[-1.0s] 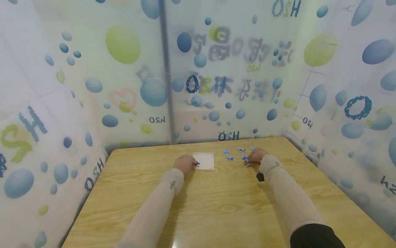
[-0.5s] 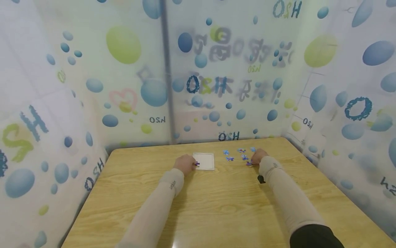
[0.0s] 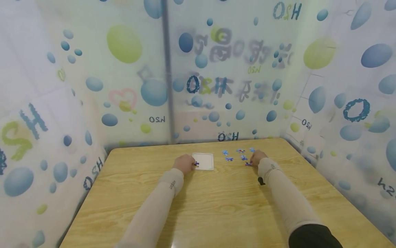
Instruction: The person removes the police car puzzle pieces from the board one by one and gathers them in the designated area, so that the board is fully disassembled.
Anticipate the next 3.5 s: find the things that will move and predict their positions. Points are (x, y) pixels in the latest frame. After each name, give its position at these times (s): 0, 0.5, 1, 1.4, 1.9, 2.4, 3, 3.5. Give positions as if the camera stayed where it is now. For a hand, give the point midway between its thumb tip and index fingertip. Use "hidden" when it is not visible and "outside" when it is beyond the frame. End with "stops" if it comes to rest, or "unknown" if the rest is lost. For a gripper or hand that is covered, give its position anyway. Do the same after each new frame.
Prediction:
blue-purple puzzle piece: (196, 164) (196, 164) (196, 164) (196, 164) (196, 164) (196, 164) (199, 162) (211, 163)

